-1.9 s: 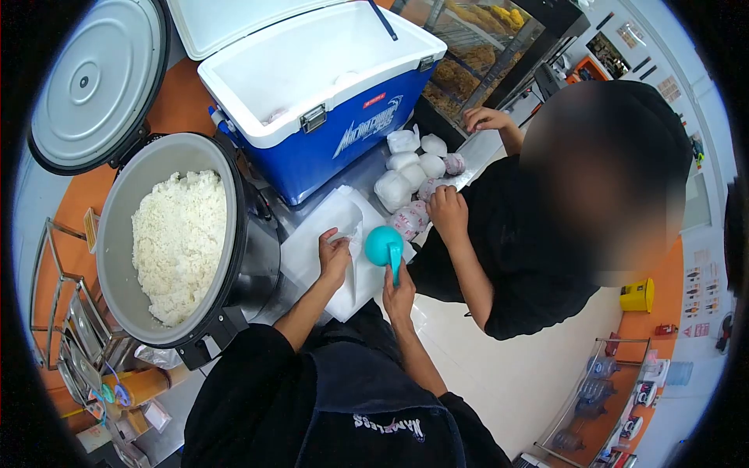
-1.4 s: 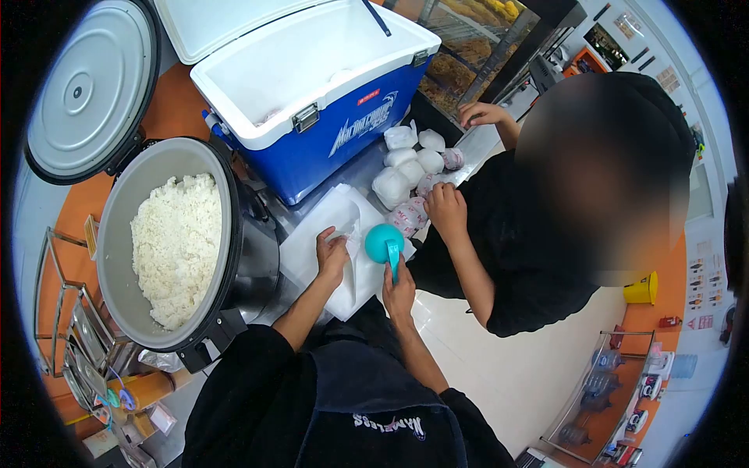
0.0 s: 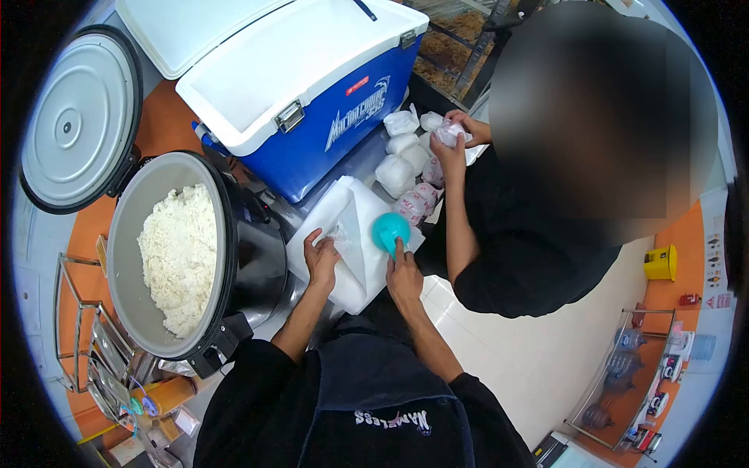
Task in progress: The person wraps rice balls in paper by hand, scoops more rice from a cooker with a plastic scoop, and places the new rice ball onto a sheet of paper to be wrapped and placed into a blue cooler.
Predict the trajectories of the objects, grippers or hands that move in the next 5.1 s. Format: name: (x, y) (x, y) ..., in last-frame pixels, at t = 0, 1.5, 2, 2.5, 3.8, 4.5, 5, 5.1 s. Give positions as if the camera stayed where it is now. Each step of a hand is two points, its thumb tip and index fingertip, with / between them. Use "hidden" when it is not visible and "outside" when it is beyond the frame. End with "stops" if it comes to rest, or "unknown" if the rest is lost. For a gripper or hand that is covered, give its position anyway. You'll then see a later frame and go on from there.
teal plastic rice scoop: (392, 234) (383, 237) (377, 238) (374, 236) (390, 237) (378, 238) (375, 253) (368, 262)
white wrapping paper sheet: (351, 241) (347, 244) (344, 245) (342, 246) (346, 244) (342, 248) (340, 246) (332, 243)
right hand: (392, 259)/(400, 238) (382, 264)/(390, 245) (383, 264)/(392, 244) (380, 262)/(390, 242) (389, 263)/(398, 244) (384, 264)/(392, 243) (383, 275)/(386, 264) (365, 289)/(365, 279)

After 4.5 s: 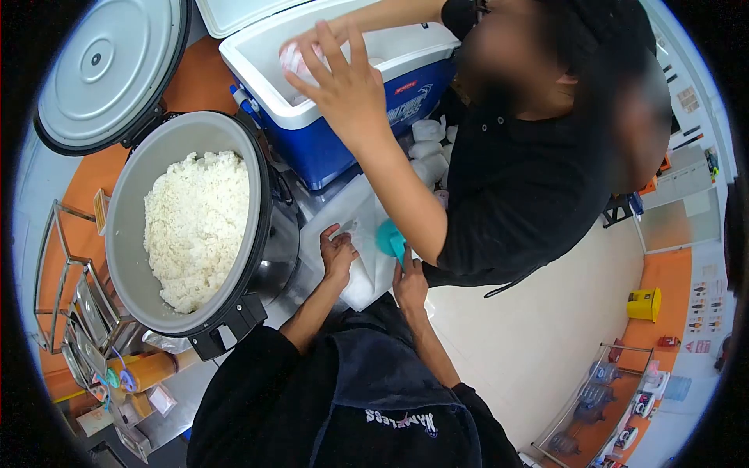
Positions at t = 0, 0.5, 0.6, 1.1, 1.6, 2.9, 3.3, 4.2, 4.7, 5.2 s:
teal plastic rice scoop: (392, 239) (390, 252) (385, 260) (213, 229) (227, 234) stops
white wrapping paper sheet: (360, 242) (358, 240) (350, 236) (366, 235) (366, 231) (357, 232) (357, 231) (380, 230) (365, 240) (348, 240)
right hand: (399, 264)/(410, 245) (403, 274)/(405, 264) (390, 285)/(390, 275) (212, 248)/(209, 212) (373, 247)/(377, 231) (398, 250)/(400, 248) (386, 247)/(387, 230) (365, 254)/(360, 244) (372, 249)/(371, 242) (356, 248)/(356, 234)

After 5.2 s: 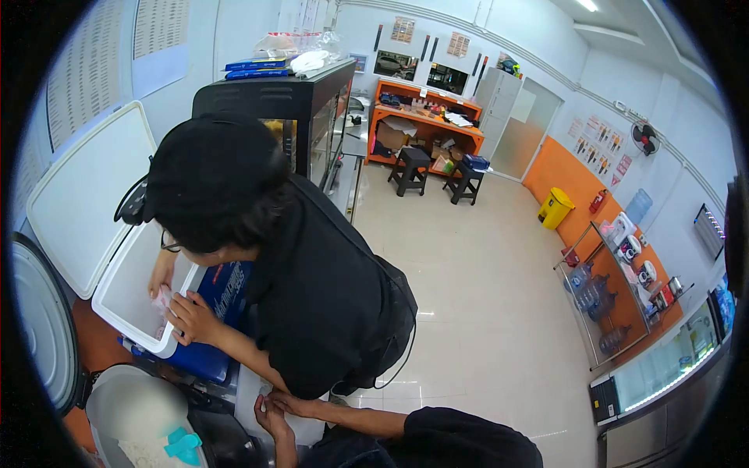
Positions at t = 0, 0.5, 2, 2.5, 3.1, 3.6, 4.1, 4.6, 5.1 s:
right hand: (279, 402)/(271, 393) (278, 397)/(275, 394) (264, 389)/(262, 384) (266, 385)/(266, 382) (265, 387)/(261, 376) (263, 382)/(261, 376) (266, 374)/(265, 369) (293, 378)/(293, 375) (289, 378)/(291, 374)

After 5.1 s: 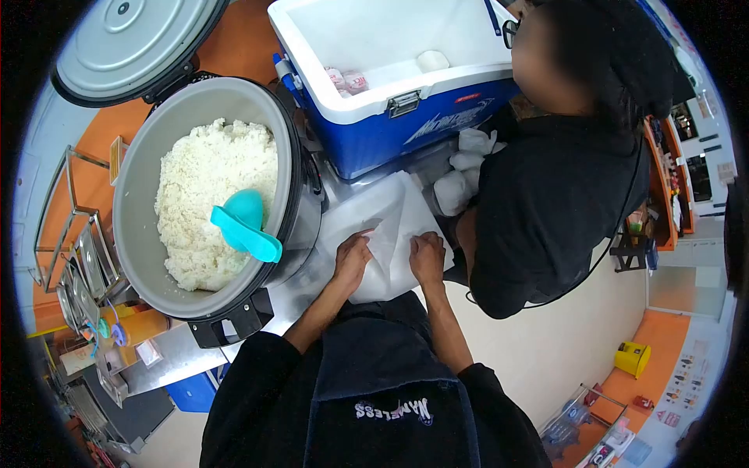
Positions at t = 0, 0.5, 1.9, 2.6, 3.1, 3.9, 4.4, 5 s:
right hand: (411, 243)/(416, 240) (394, 243)/(402, 228) (391, 234)/(392, 225) (396, 232)/(397, 228) (390, 243)/(391, 236) (386, 246)/(388, 238) (432, 236)/(433, 231) (413, 250)/(418, 246)

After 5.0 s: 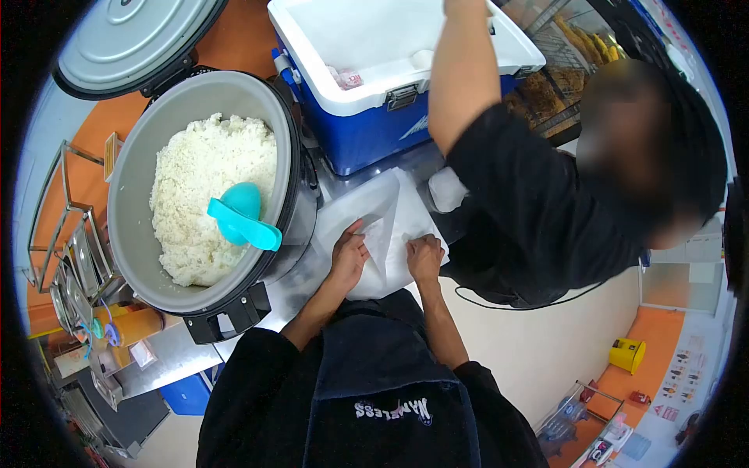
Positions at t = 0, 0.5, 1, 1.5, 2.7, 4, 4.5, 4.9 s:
right hand: (409, 246)/(413, 241) (432, 242)/(436, 236) (422, 233)/(425, 235) (380, 252)/(379, 244) (385, 245)/(386, 240) (391, 237)/(389, 234) (385, 239)/(386, 234) (394, 236)/(394, 234)

